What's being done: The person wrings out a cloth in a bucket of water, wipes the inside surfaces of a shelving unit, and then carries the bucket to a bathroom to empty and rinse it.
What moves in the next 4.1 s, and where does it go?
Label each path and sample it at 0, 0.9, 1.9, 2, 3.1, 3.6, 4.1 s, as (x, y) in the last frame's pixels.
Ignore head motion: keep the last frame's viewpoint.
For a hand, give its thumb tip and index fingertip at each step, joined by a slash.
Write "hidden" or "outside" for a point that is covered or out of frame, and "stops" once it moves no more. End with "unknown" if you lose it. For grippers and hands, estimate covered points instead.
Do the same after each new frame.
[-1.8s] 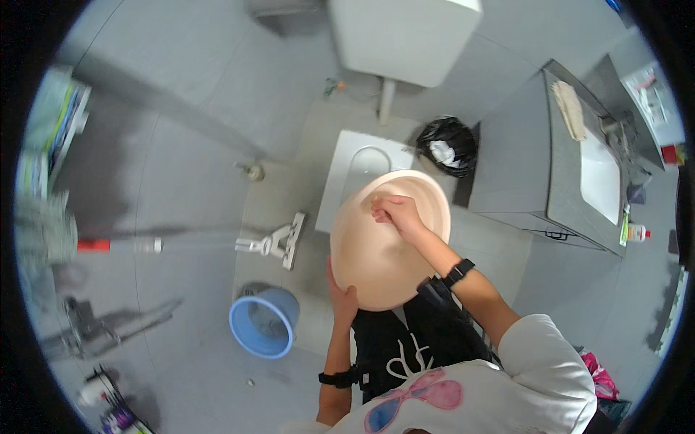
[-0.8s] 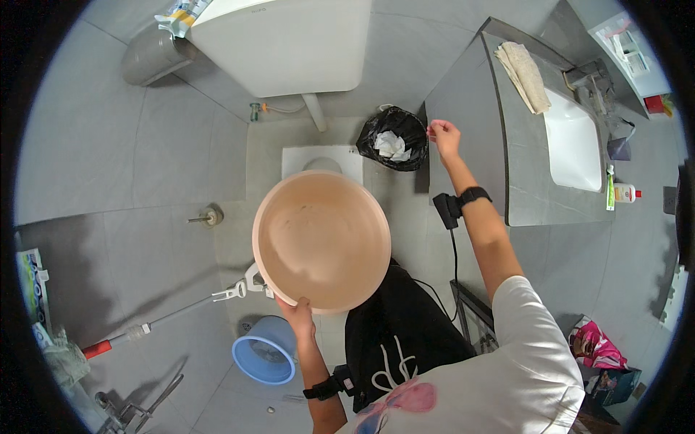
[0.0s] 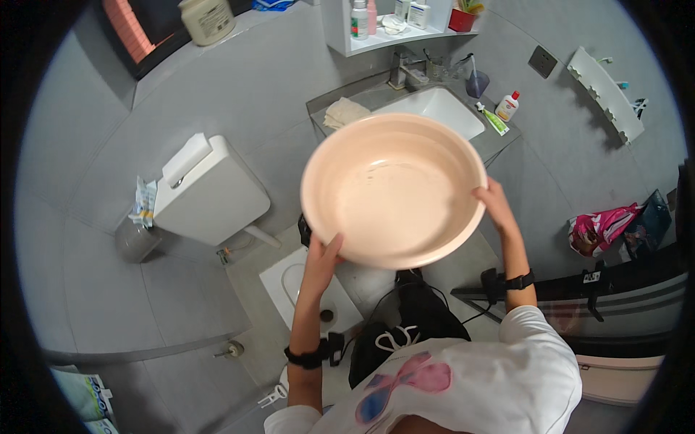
peach plastic basin: (394, 191) (433, 124) (411, 121) (410, 122) (433, 112) (409, 120) (408, 123)
metal faucet lever: (403, 61) (399, 62) (411, 47) stops
left hand: (339, 235)/(331, 223) (400, 59)/(403, 60) (408, 105)/(390, 80) (408, 105)/(389, 81) (401, 137)/(387, 120) (414, 116)/(392, 91) (393, 135)/(373, 116)
right hand: (476, 191)/(470, 177) (480, 119)/(474, 117) (444, 133)/(436, 134) (442, 134)/(435, 136) (476, 114)/(472, 108) (435, 144)/(431, 147) (445, 129)/(442, 133)

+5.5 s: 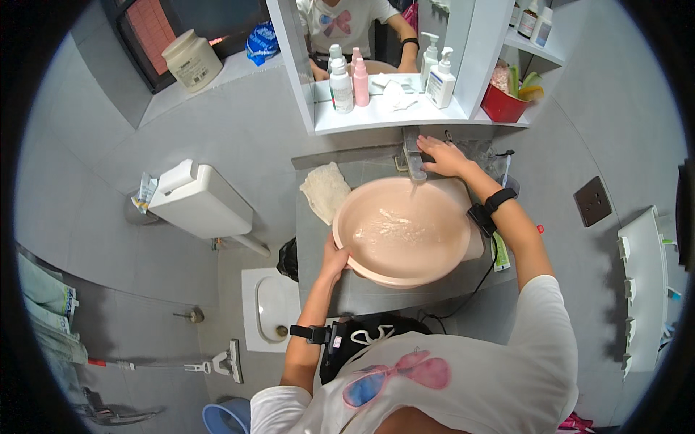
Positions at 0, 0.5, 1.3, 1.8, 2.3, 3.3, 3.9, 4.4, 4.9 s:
peach plastic basin: (402, 231) (391, 256) (379, 266) (378, 270) (374, 273) (380, 253) (385, 226) (372, 225) (375, 222)
left hand: (350, 250)/(345, 229) (332, 280)/(325, 248) (409, 289)/(427, 265) (329, 309)/(327, 290) (417, 281)/(414, 285) (359, 248)/(368, 231) (333, 240)/(331, 206) (327, 245)/(324, 211) (329, 252)/(323, 219)
right hand: (426, 168)/(421, 139) (452, 246)/(449, 229) (447, 260)/(444, 246) (441, 257)/(440, 248) (441, 260)/(440, 248) (447, 262)/(448, 249) (450, 250)/(458, 237) (397, 275)/(397, 263) (351, 282)/(344, 269)

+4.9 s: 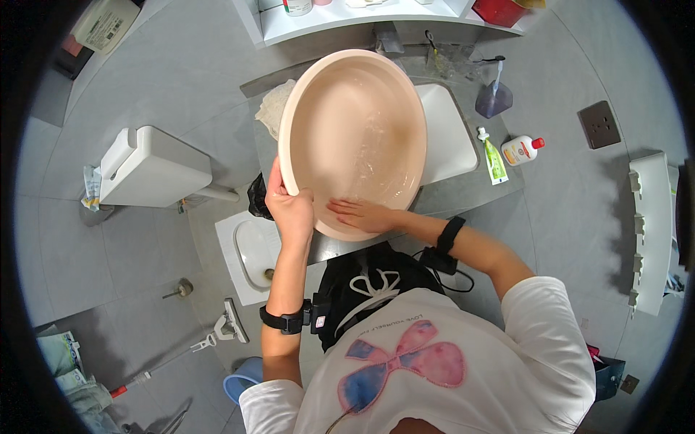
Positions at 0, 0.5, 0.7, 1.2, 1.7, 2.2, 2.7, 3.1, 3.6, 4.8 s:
peach plastic basin: (353, 144) (347, 147) (344, 149) (346, 147) (339, 149) (341, 175) (391, 173) (399, 165) (383, 172) (410, 182)
left hand: (303, 192)/(288, 153) (302, 201)/(287, 163) (302, 201)/(287, 163) (301, 199)/(285, 162) (295, 203)/(277, 167) (270, 206)/(265, 176) (377, 253)/(380, 219) (370, 227)/(369, 206) (365, 239)/(355, 215) (379, 190)/(387, 158)
right hand: (335, 219)/(322, 205) (394, 134)/(378, 112) (397, 155)/(384, 130) (346, 227)/(333, 213) (394, 105)/(373, 93) (411, 149)/(403, 140) (465, 147)/(460, 137) (471, 133)/(471, 130) (453, 141)/(457, 139) (474, 193)/(475, 169)

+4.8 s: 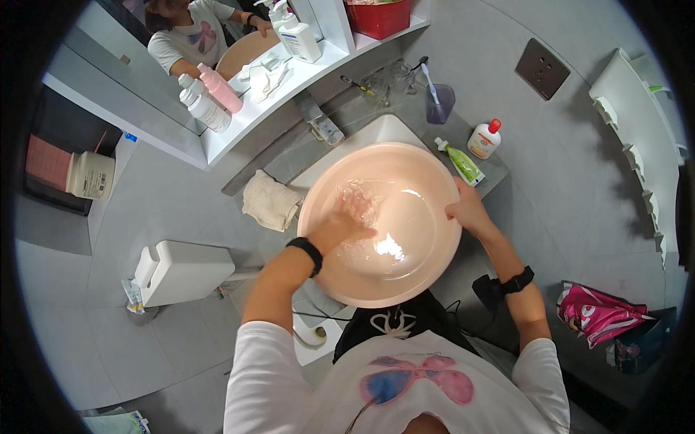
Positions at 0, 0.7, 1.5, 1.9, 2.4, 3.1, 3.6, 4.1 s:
peach plastic basin: (380, 225) (384, 217) (392, 157) (397, 141) (389, 181) (348, 184) stops
left hand: (368, 235)/(367, 202) (348, 247)/(346, 222) (366, 261)/(363, 239) (368, 260)/(365, 236) (350, 224)/(334, 209) (316, 232)/(284, 217) (328, 237)/(299, 223) (323, 237)/(294, 227)
right hand: (446, 211)/(441, 185) (451, 207)/(446, 187) (427, 144)/(412, 98) (452, 143)/(428, 97) (459, 173)/(460, 146) (366, 114)/(369, 111) (319, 85)/(320, 91) (415, 118)/(408, 119)

